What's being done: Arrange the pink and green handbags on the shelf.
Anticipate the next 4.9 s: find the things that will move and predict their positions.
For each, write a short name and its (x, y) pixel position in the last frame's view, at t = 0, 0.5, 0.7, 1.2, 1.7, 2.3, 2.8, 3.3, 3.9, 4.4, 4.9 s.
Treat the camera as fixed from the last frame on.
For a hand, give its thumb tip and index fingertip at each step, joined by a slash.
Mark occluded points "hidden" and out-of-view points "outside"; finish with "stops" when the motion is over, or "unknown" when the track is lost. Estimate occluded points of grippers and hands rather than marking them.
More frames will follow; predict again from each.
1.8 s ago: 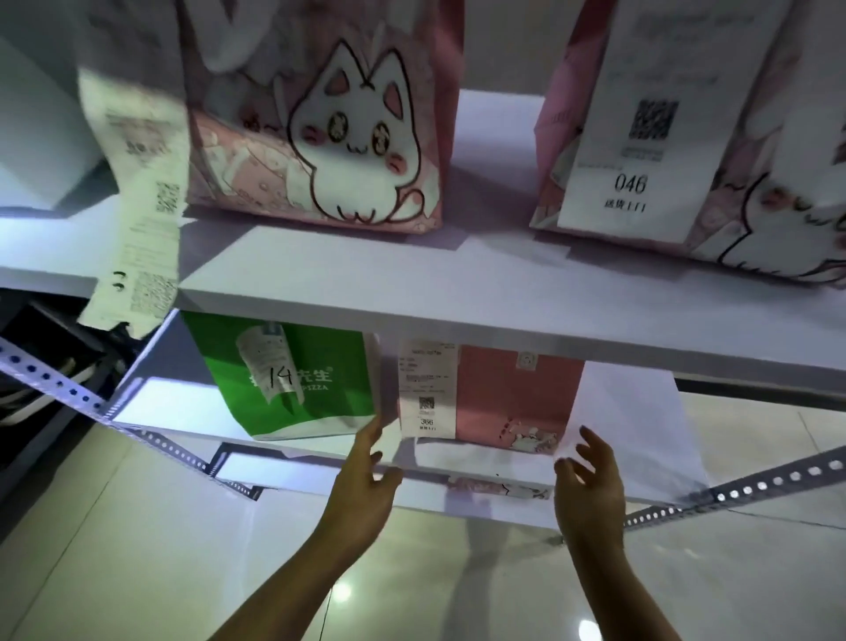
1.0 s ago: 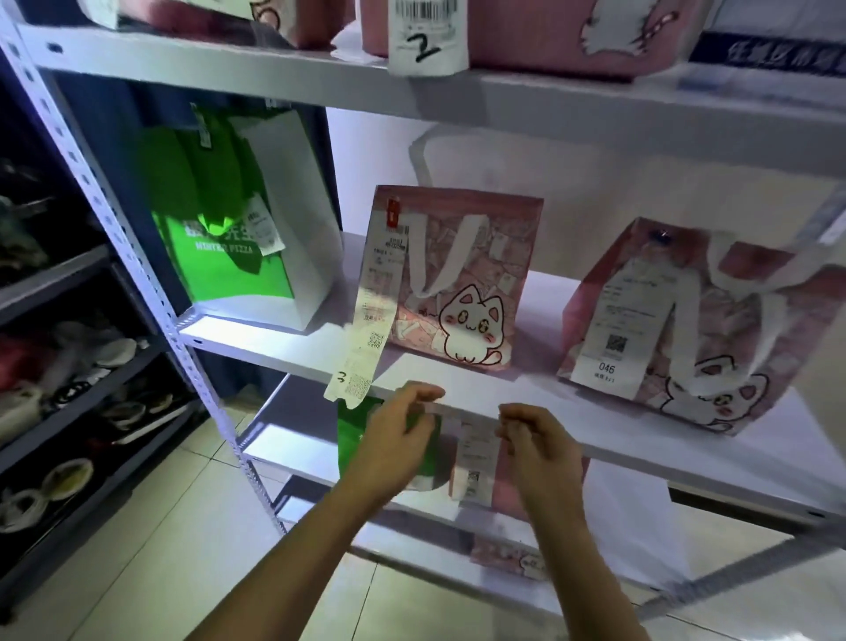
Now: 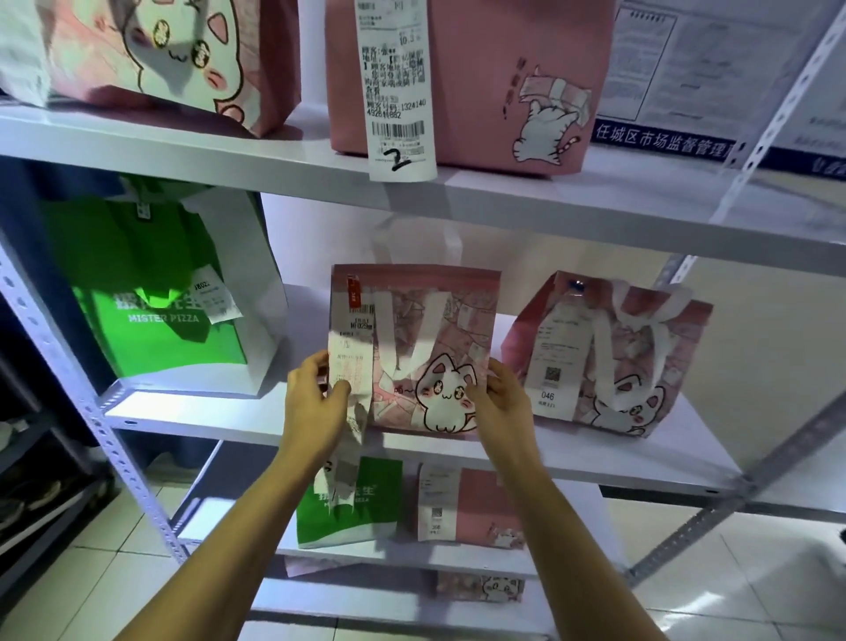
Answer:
pink cat-pattern bag with receipt marked 3: (414, 350) (494, 404) (591, 393) outside outside outside outside outside outside hidden hidden
left hand: (343, 381)/(337, 355) (418, 479)/(409, 449) (534, 506)/(511, 456) outside outside (748, 120)/(742, 82) (779, 120)/(748, 83) (792, 228)/(780, 186) (538, 391)/(545, 360) (273, 420)/(294, 396) (243, 497)/(258, 479)
right hand: (470, 390)/(475, 365) (612, 494)/(618, 443) (776, 534)/(795, 455) outside outside outside outside outside (638, 368)/(633, 321) (425, 392)/(426, 352) (382, 500)/(384, 473)

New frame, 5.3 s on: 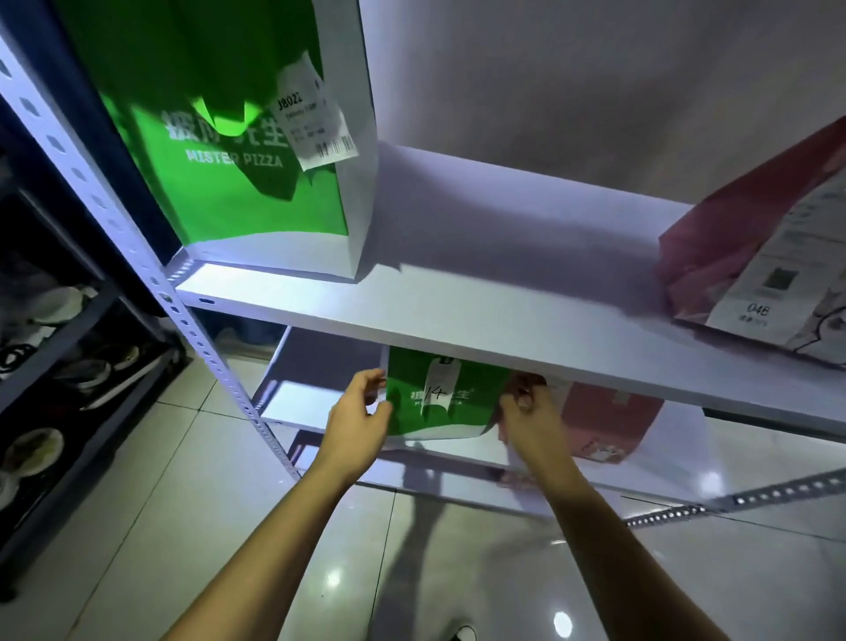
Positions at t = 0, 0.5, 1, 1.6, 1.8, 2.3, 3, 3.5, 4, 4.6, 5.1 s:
green Mister Pizza bag marked 14: (443, 394) (444, 401) (406, 478) (331, 502) (289, 497) (188, 530) (153, 465) (235, 350) (279, 235) (297, 255) (313, 160)
green Mister Pizza bag with tag J8022: (231, 132) (231, 132) (231, 132) (231, 132) (231, 132) (261, 136) (475, 173) (638, 210) (632, 195) stops
left hand: (384, 399)/(385, 369) (389, 401)/(393, 379) (331, 439)/(339, 452) (164, 453)/(193, 448) (99, 453)/(133, 448) outside outside outside outside (183, 304)/(155, 305) (224, 226)/(217, 214)
right hand: (506, 400)/(504, 393) (495, 400)/(489, 399) (475, 458)/(464, 454) (433, 429)/(420, 435) (414, 300)/(404, 304) (309, 133)/(336, 138) (565, 177)/(562, 166) (711, 243)/(731, 248) (431, 322)/(453, 267) (401, 320)/(399, 339) (394, 270)/(417, 248)

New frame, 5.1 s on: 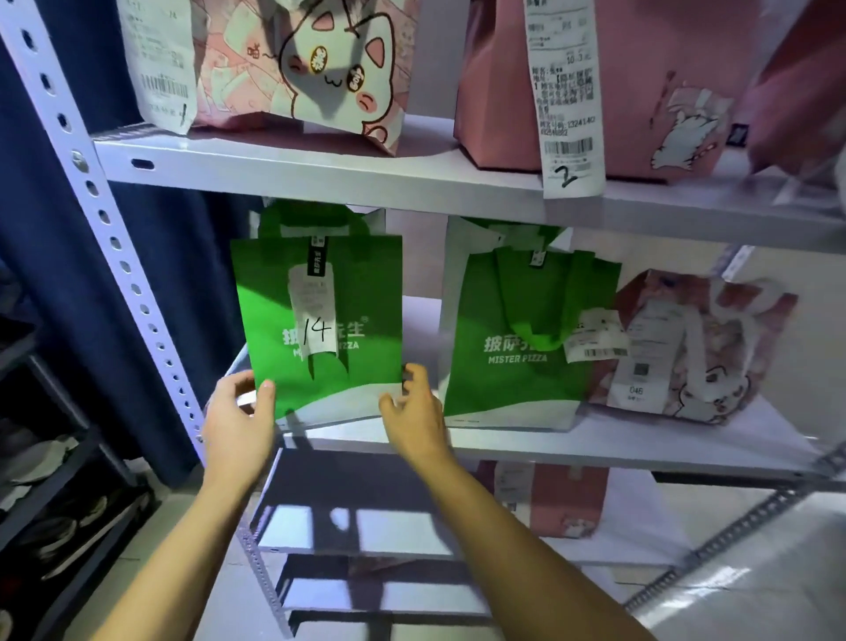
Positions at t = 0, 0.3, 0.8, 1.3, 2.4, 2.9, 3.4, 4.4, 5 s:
green Mister Pizza bag marked 14: (324, 328) (322, 313) (323, 313) (333, 302) stops
green Mister Pizza bag with tag J8022: (525, 337) (525, 337) (525, 337) (525, 337) (519, 361) (487, 513) outside (395, 483) (397, 469)
left hand: (269, 383)/(261, 374) (284, 378)/(279, 344) (288, 388)/(282, 348) (417, 391)/(405, 346) (473, 397)/(490, 385) (444, 582)/(493, 550) outside (369, 510)/(374, 501) (369, 576)/(371, 555)
right hand: (385, 396)/(399, 377) (382, 400)/(396, 368) (385, 410)/(401, 371) (534, 465)/(527, 446) (596, 407)/(581, 398) (600, 559)/(599, 558) outside (454, 512)/(448, 513) (473, 551)/(472, 528)

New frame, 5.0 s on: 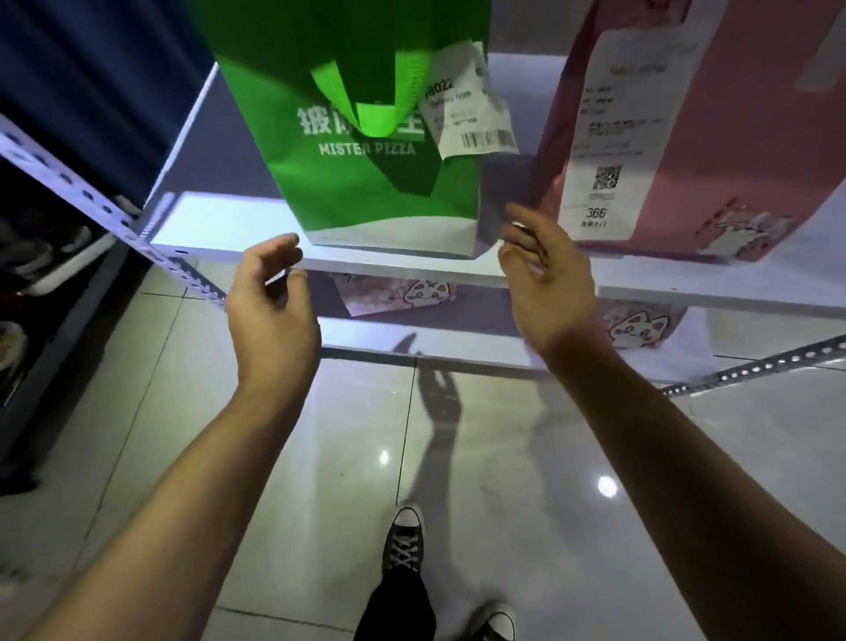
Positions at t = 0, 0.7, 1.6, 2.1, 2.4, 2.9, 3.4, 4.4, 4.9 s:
pink cat-pattern bag with tag marked 34: (394, 292) (394, 292) (393, 278) (407, 375) (419, 462) outside hidden hidden hidden
left hand: (294, 283)/(298, 249) (347, 368)/(355, 351) (349, 319)/(340, 298) (342, 394)/(339, 369) (332, 477)/(320, 435) outside/(132, 599) unknown
right hand: (506, 257)/(510, 219) (463, 357)/(449, 343) (455, 306)/(458, 282) (485, 371)/(472, 378) (522, 451)/(511, 445) outside unknown

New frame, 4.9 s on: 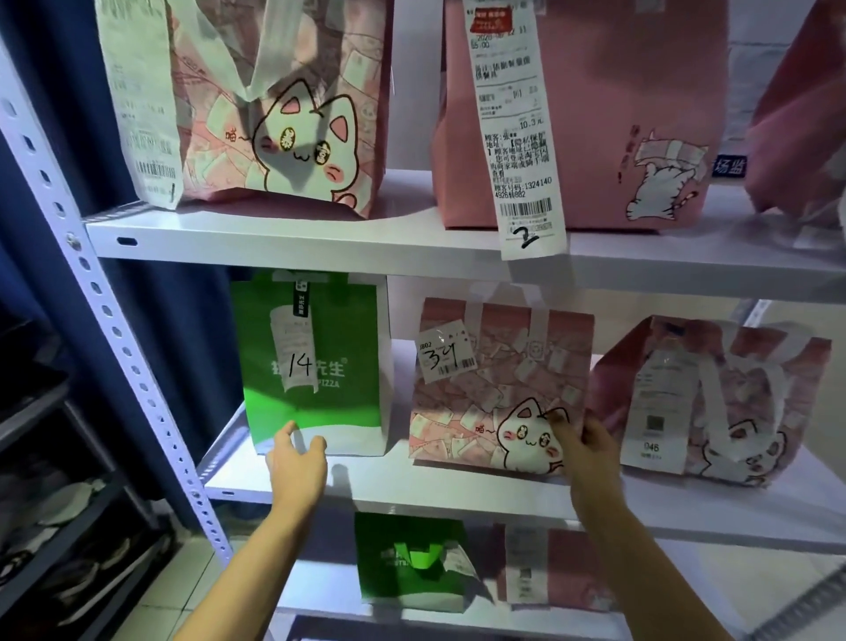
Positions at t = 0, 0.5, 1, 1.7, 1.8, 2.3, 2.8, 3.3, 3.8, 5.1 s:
pink cat-pattern bag with tag marked 34: (500, 387) (497, 387) (498, 449) stops
pink cat-pattern bag with receipt 046: (714, 400) (714, 400) (714, 400) (706, 394) (701, 391) (689, 386) (706, 322) stops
left hand: (318, 443)/(293, 426) (338, 457)/(327, 436) (585, 485)/(597, 463) (682, 498)/(663, 451) (674, 489)/(653, 446) (651, 474)/(629, 439) (650, 513)/(647, 477) outside/(620, 624) outside (448, 640)/(451, 622)
right hand: (553, 416)/(554, 409) (557, 417)/(562, 408) (758, 474)/(752, 467) (788, 469)/(780, 453) (792, 469)/(783, 453) (792, 473)/(784, 451) (815, 512)/(816, 488) (746, 630)/(743, 592) (648, 636)/(639, 610) (565, 609)/(575, 590)

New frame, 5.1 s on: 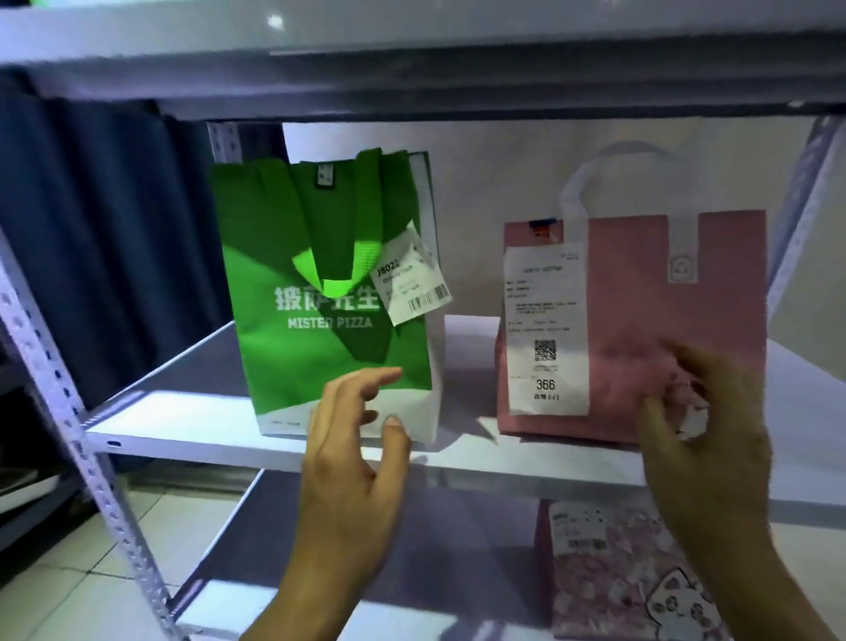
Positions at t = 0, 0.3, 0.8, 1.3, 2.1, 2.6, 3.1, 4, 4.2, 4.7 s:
green Mister Pizza bag with tag J8022: (333, 297) (333, 297) (332, 303) (342, 311) (693, 410) outside outside outside stops
plain pink bag with receipt 366: (632, 328) (632, 328) (632, 328) (632, 328) (632, 328) (632, 328) (632, 328) (632, 328) (632, 328) (609, 306)
left hand: (381, 418)/(387, 373) (260, 368)/(201, 322) (266, 346)/(260, 330) (250, 373)/(271, 366) (537, 494)/(560, 472) outside (771, 370)/(769, 364) (512, 361)/(512, 348) (510, 360)/(498, 341) (507, 359)/(502, 336)
right hand: (636, 396)/(654, 351) (562, 434)/(570, 389) (545, 407)/(554, 372) (449, 362)/(454, 316) outside outside outside (828, 411)/outside (702, 405)/(730, 354) (655, 391)/(706, 362)

